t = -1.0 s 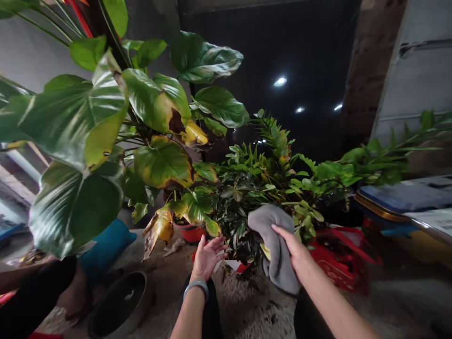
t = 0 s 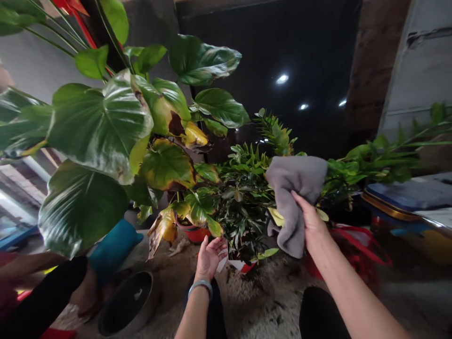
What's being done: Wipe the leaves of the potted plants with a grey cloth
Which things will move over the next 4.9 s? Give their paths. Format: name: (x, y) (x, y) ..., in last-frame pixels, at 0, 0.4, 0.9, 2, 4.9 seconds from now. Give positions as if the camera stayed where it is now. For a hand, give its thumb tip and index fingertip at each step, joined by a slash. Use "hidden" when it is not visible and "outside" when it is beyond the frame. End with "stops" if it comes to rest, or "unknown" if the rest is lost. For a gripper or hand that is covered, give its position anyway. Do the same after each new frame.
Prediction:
grey cloth: (293, 196) (291, 223) (292, 267) (254, 288) hidden
right hand: (288, 192)/(284, 193) (285, 216)/(283, 215) (285, 253)/(285, 251) (254, 281)/(255, 277) unknown

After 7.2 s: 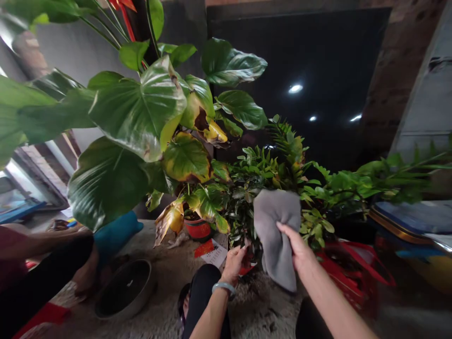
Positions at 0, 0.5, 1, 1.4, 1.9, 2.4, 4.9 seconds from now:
grey cloth: (276, 231) (286, 214) (289, 207) (296, 250) (288, 268) (267, 274) (259, 204)
left hand: (249, 244)/(249, 255) (249, 245)/(250, 254) (249, 245)/(249, 254) (248, 245)/(248, 254) (246, 245)/(244, 258) (240, 251)/(238, 250) (215, 224)/(224, 225)
right hand: (276, 226)/(275, 226) (284, 214)/(284, 211) (287, 206)/(285, 203) (293, 236)/(292, 234) (284, 248)/(283, 247) (271, 267)/(271, 263) (257, 210)/(258, 207)

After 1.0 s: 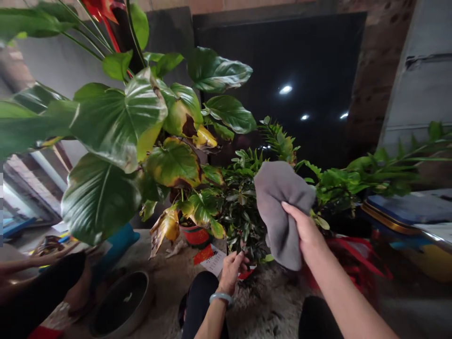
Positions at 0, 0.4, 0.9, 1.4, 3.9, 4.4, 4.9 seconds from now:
grey cloth: (282, 207) (291, 249) (284, 269) (265, 277) (252, 206) (261, 214) hidden
left hand: (246, 248)/(247, 257) (245, 248)/(245, 257) (242, 248)/(242, 261) (237, 255)/(235, 254) (211, 229)/(221, 229) (215, 232)/(221, 231) (218, 235)/(224, 235)
right hand: (280, 207)/(279, 204) (286, 236)/(286, 233) (279, 249)/(279, 248) (268, 269)/(268, 265) (249, 213)/(251, 209) (259, 216)/(259, 213) unknown

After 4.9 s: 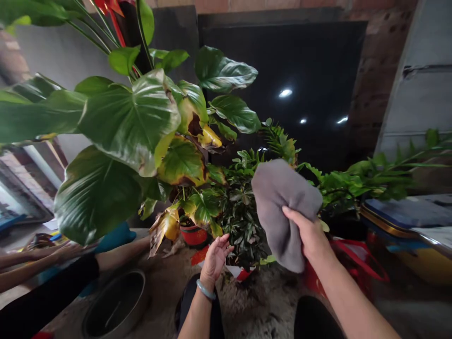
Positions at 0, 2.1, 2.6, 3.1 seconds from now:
grey cloth: hidden (290, 266) (261, 279) (245, 261)

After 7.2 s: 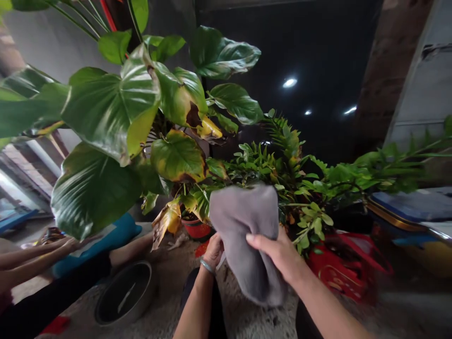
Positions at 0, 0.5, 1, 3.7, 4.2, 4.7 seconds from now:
grey cloth: (249, 237) (268, 245) (292, 264) (254, 245) (286, 237) (290, 269)
right hand: (248, 236)/(246, 229) (268, 238)/(265, 227) (293, 240)/(289, 246) (250, 245)/(252, 233) (285, 226)/(283, 220) (288, 245)/(281, 252)

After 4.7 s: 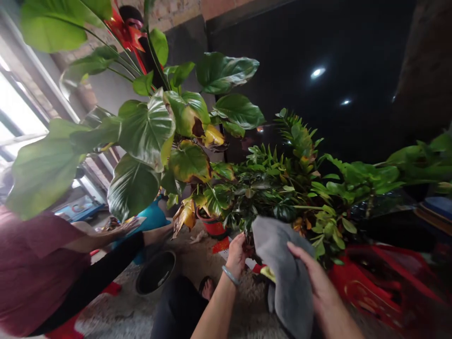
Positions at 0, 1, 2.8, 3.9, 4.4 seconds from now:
grey cloth: (285, 268) (275, 280) hidden (272, 283) (255, 272)
right hand: (284, 245)/(279, 251) (272, 254)/(274, 260) unknown

